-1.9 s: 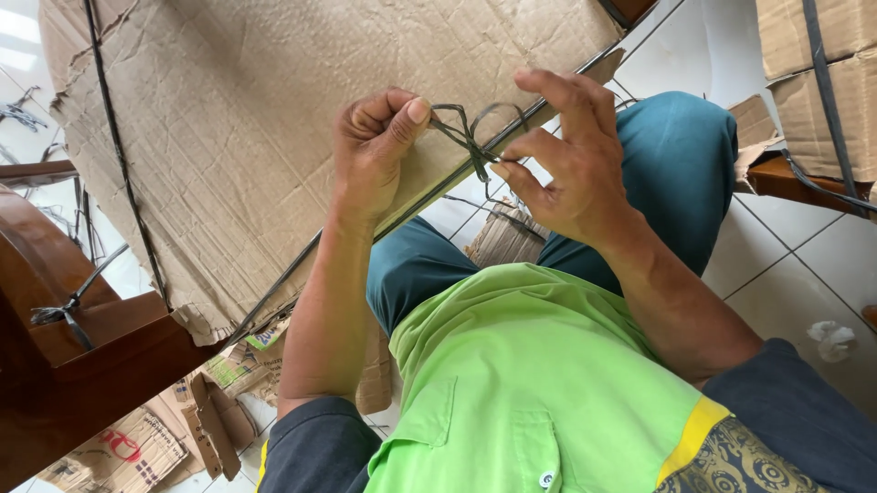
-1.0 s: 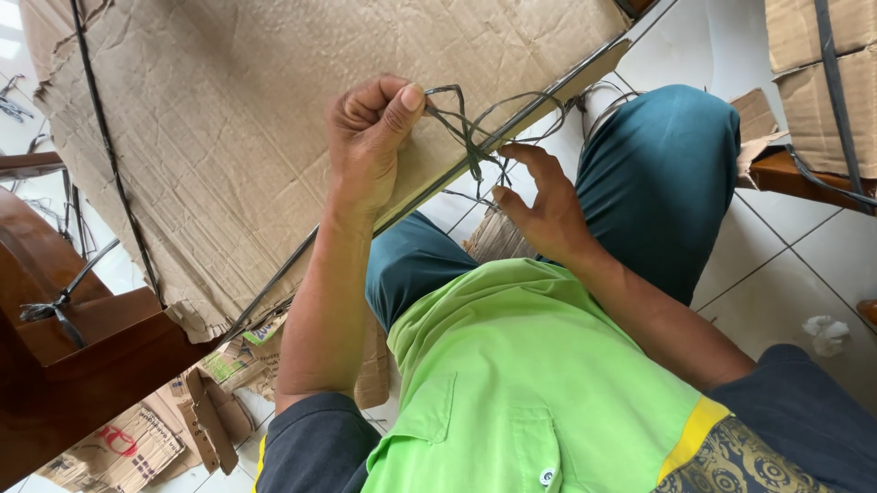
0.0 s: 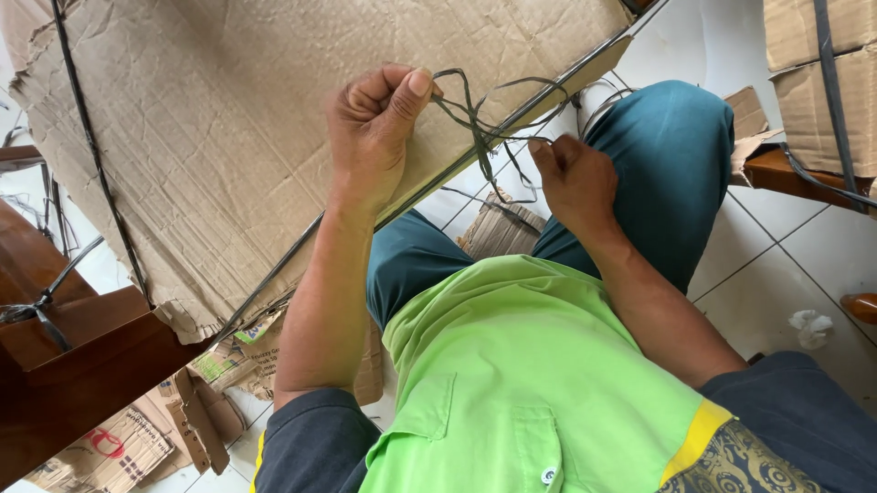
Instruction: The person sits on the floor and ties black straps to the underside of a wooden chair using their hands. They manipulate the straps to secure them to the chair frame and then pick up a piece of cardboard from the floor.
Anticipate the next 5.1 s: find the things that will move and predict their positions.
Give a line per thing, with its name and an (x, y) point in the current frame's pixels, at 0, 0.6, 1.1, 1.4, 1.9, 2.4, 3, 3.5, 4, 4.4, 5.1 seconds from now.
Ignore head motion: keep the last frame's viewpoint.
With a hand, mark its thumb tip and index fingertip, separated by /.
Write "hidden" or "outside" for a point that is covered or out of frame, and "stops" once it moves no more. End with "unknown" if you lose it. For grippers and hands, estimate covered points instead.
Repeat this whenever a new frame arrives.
black plastic strap: (478, 133) (480, 134) (475, 132) (475, 133) (476, 133) (477, 140) (472, 135) (474, 146) (500, 143) (490, 137) (572, 120)
left hand: (426, 80)/(436, 93) (431, 80)/(440, 96) (431, 80)/(439, 97) (432, 82)/(440, 99) (435, 82)/(443, 99) (429, 82)/(438, 98) (427, 82)/(437, 97) (441, 88)/(447, 98) (472, 99)/(463, 120) (479, 102)/(470, 122) (511, 156)/(500, 145)
right hand: (534, 145)/(546, 170) (488, 167)/(489, 165) (484, 176)/(478, 172) (485, 176)/(490, 162) (467, 177)/(481, 159) (505, 156)/(502, 169) (527, 193)/(532, 175) (489, 178)/(497, 185) (547, 177)/(585, 110) (470, 157)/(479, 113) (671, 71)/(657, 105)

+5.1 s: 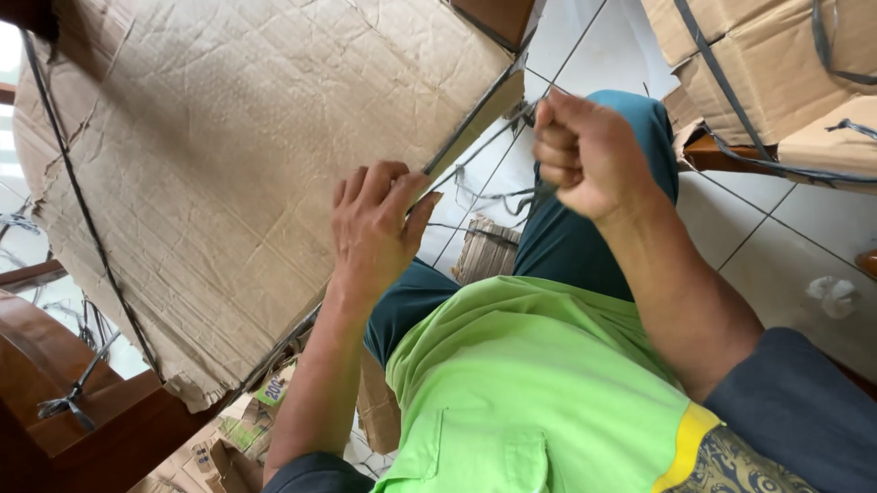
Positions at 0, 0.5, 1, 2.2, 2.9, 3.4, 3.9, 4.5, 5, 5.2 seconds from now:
black plastic strap: (480, 148) (477, 122) (485, 117) (354, 91) (127, 13) outside outside outside outside outside
left hand: (436, 190)/(425, 181) (408, 205)/(393, 196) (400, 213)/(388, 209) (226, 92)/(247, 118) (176, 83)/(198, 102) (178, 65)/(201, 84) (186, 64)/(208, 90) (198, 59)/(218, 91) (196, 63)/(215, 92) (192, 65)/(214, 93)
right hand: (553, 90)/(548, 120) (577, 27)/(570, 51) (594, 17)/(585, 41) (481, 137)/(466, 157) unknown

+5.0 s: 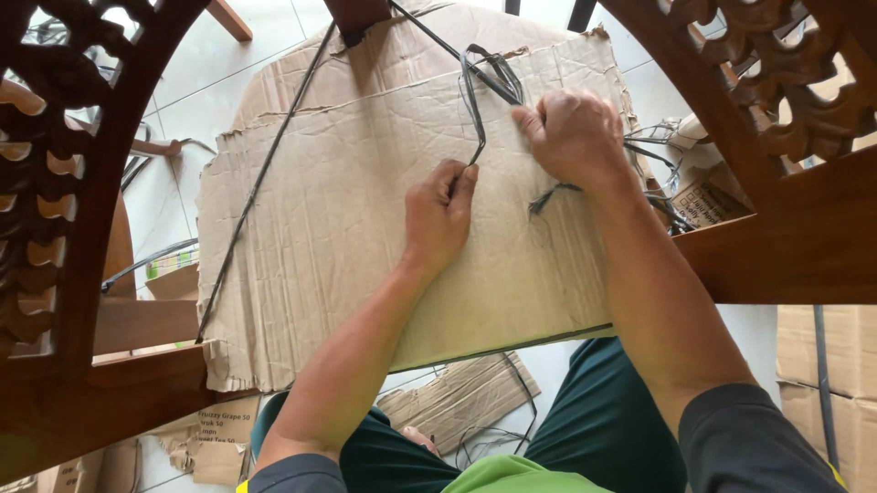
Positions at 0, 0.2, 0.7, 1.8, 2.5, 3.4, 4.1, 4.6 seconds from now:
black plastic strap: (480, 66) (477, 73) (486, 92) (514, 145) (498, 218) (480, 257) (494, 260) (523, 244)
right hand: (510, 120)/(545, 138) (518, 142)/(541, 136) (517, 139)/(530, 140) (544, 163)/(553, 157) (464, 360)/(473, 349) (431, 430)/(455, 382) (518, 186)/(549, 192) (544, 194)/(544, 199)

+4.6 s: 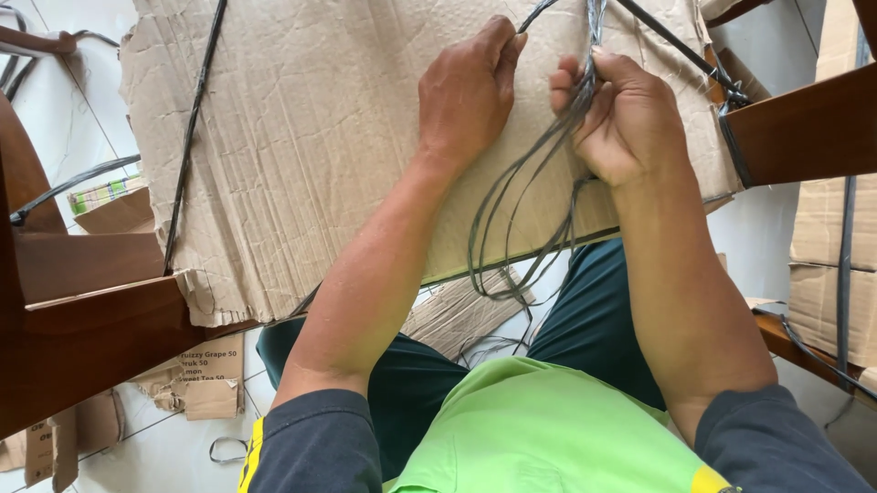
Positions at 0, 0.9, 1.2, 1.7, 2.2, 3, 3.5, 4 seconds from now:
black plastic strap: (562, 123) (505, 87) (507, 97) (502, 106) (469, 90) (274, 1) outside outside
left hand: (518, 40)/(500, 59) (515, 48)/(509, 63) (526, 45)/(512, 53) (536, 106)/(521, 61) (464, 116)/(455, 88) (274, 29)/(281, 42) (255, 15)/(253, 25) (226, 3)/(242, 16)
right hand: (592, 55)/(588, 64) (480, 153)/(482, 161) (476, 170)/(476, 178) (482, 185)/(480, 181) (396, 174)/(398, 160) outside unknown

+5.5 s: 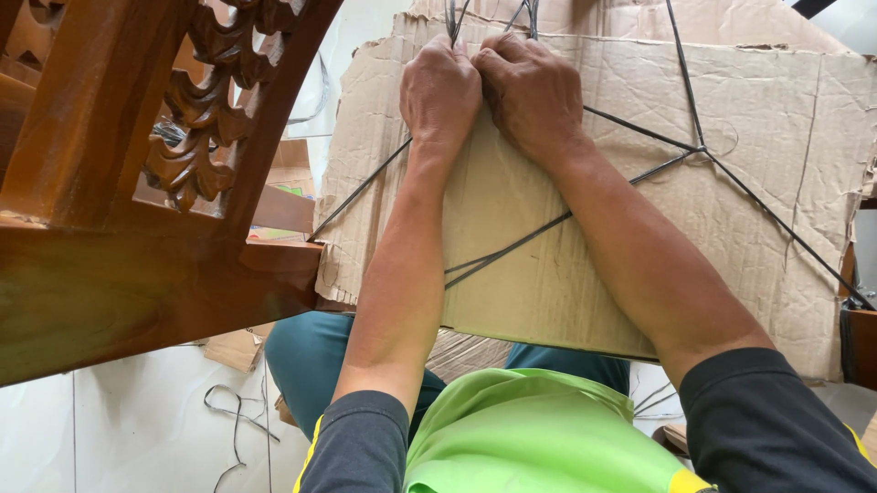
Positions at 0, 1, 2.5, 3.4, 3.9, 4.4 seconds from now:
black plastic strap: (469, 41) (464, 69) (475, 74) (480, 109) (571, 140) (587, 162)
left hand: (458, 46)/(458, 68) (467, 82)/(473, 78) (463, 82)/(484, 79) (467, 76)/(484, 64) stops
right hand: (486, 72)/(478, 64) (481, 71)/(475, 68) (484, 86)/(480, 81) (497, 168)/(484, 167) (652, 221)/(631, 235) (673, 266)/(678, 234)

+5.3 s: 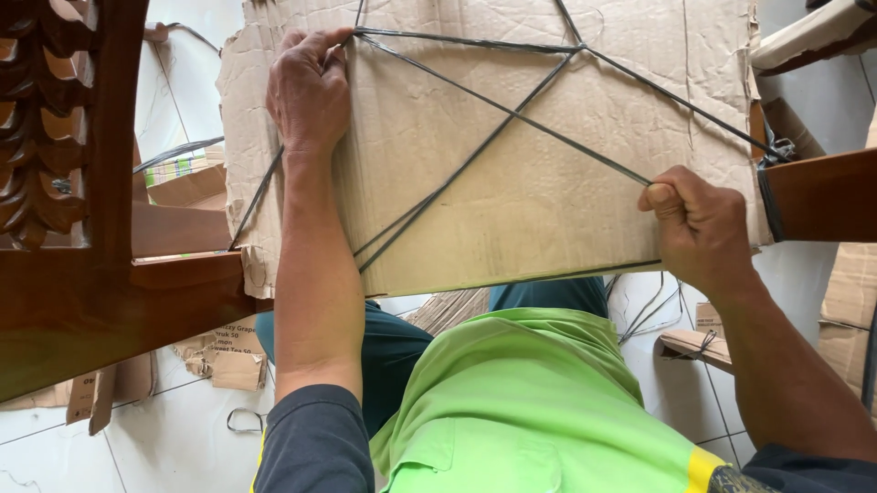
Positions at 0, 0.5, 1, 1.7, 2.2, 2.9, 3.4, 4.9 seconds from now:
black plastic strap: (507, 110) (533, 106) (580, 108) (621, 59) (624, 35) (598, 66) (604, 61) (562, 43)
left hand: (332, 53)/(346, 29) (383, 46)/(387, 24) (596, 77)/(609, 48) (611, 33)/(587, 43) (583, 48)/(601, 38) (593, 41)/(582, 56) (597, 41)/(579, 58) (553, 51)/(551, 39)
right hand: (654, 186)/(646, 205) (707, 184)/(694, 207) (745, 156)/(724, 189) (779, 51)/(748, 64) (766, 18)/(752, 21) (593, 84)/(612, 50) (594, 77)/(615, 54) outside

